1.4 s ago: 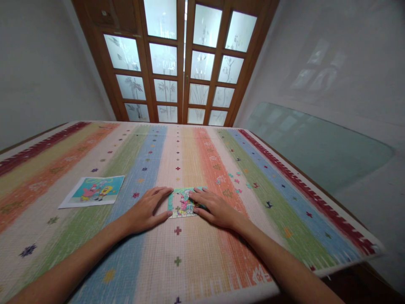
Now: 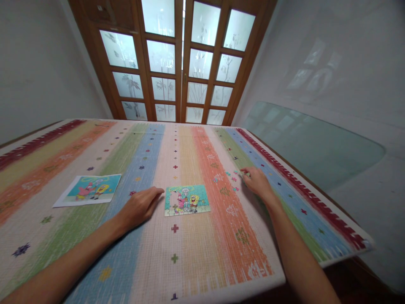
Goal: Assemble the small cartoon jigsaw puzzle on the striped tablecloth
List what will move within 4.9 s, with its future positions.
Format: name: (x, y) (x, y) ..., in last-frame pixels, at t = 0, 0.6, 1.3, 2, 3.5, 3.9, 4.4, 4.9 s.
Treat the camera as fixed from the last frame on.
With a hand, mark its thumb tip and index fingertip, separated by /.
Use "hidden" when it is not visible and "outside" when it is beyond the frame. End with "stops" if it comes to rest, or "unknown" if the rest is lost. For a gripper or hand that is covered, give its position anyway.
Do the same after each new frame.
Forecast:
pink puzzle piece: (234, 179) (235, 179) (181, 204) (178, 204) hidden hidden hidden hidden
left hand: (158, 197)/(163, 196) (161, 199)/(161, 200) (163, 203)/(165, 205) (166, 207)/(169, 206) stops
right hand: (245, 176)/(239, 173) (234, 180)/(234, 182) (185, 206)/(183, 207) (185, 223)/(178, 215) (180, 221)/(177, 201) (182, 216)/(179, 202) (212, 184)/(212, 183) (215, 183)/(215, 184)

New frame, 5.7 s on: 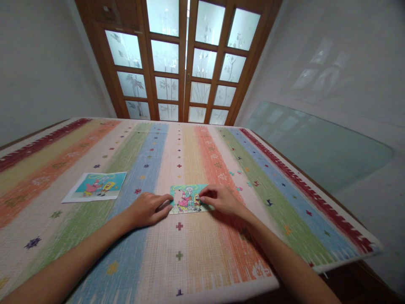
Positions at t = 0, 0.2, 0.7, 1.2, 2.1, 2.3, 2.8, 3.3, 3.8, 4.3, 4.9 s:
pale multicolored puzzle piece: (201, 197) (199, 199) (197, 201) (193, 202) (180, 199) hidden hidden hidden hidden hidden hidden
teal and pink puzzle piece: (240, 188) (240, 188) (240, 188) (240, 188) (240, 188) (240, 188) (240, 188) (240, 188) (240, 188) (240, 187) (224, 190)
right hand: (202, 199)/(198, 200) (206, 202)/(198, 204) (198, 203)/(198, 204) (195, 212)/(191, 208) (178, 226)/(176, 201) (178, 226)/(176, 200) (185, 213)/(182, 197) (185, 212)/(183, 197) (195, 200)/(191, 196) (241, 191)/(238, 190) (224, 190)/(226, 190)

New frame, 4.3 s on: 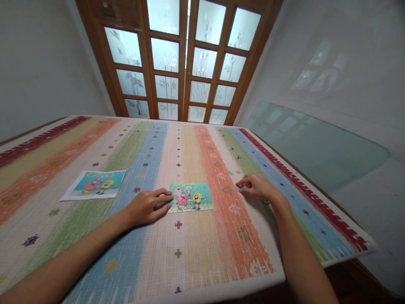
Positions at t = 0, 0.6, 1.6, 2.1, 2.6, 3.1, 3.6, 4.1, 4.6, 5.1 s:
teal and pink puzzle piece: (239, 187) (223, 189) (190, 199) (182, 199) (176, 199) hidden hidden hidden hidden hidden
right hand: (240, 190)/(237, 189) (223, 189)/(225, 189) (194, 210)/(188, 205) (187, 220)/(181, 203) (180, 223)/(177, 201) (180, 220)/(176, 201) (182, 220)/(176, 200) (183, 221)/(179, 203) (182, 221)/(177, 200) (186, 216)/(179, 201)

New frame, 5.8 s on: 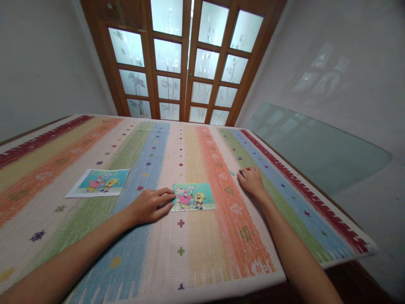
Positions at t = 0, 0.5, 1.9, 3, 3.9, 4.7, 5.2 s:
light pink puzzle piece: (240, 172) (224, 176) (183, 193) hidden hidden hidden hidden
teal patterned puzzle piece: (249, 184) (249, 184) (249, 184) (249, 184) (250, 184) (215, 187) (183, 193)
right hand: (239, 174)/(238, 174) (228, 176)/(225, 176) (184, 216)/(181, 196) (182, 213)/(180, 194) (250, 187)/(245, 183) (215, 186)/(214, 187) (186, 195)/(183, 196)

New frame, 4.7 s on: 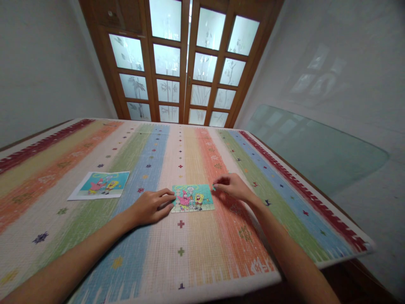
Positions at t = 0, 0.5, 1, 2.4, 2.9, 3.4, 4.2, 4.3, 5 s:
teal patterned puzzle piece: (214, 187) (182, 194) (182, 194) hidden hidden hidden hidden hidden hidden
turquoise puzzle piece: (231, 174) (231, 174) (231, 174) (231, 174) (233, 175) (204, 183) (186, 198) (184, 199) (174, 201)
right hand: (214, 187)/(213, 188) (185, 197)/(183, 197) (185, 205)/(180, 202) (224, 172)/(220, 170) (233, 176)/(233, 176) (204, 184)/(205, 184) (196, 203)/(185, 207) (195, 204)/(182, 206) (178, 213)/(177, 211)

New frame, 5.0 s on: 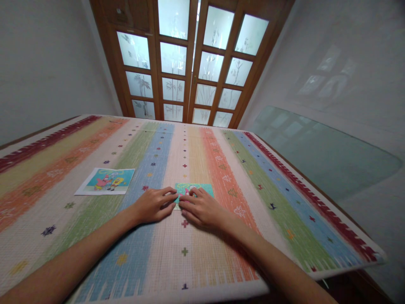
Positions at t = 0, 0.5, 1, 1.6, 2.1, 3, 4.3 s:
left hand: (173, 204)/(179, 200) (179, 201)/(178, 199) (178, 201)/(178, 199) (175, 201)/(180, 187) (172, 205)/(176, 179) (169, 211)/(173, 176) (172, 211)/(181, 197)
right hand: (182, 213)/(181, 210) (202, 193)/(194, 189) (209, 207)/(205, 188) (208, 210)/(204, 183) (209, 211)/(206, 184) (209, 210)/(206, 183) (207, 209)/(199, 196)

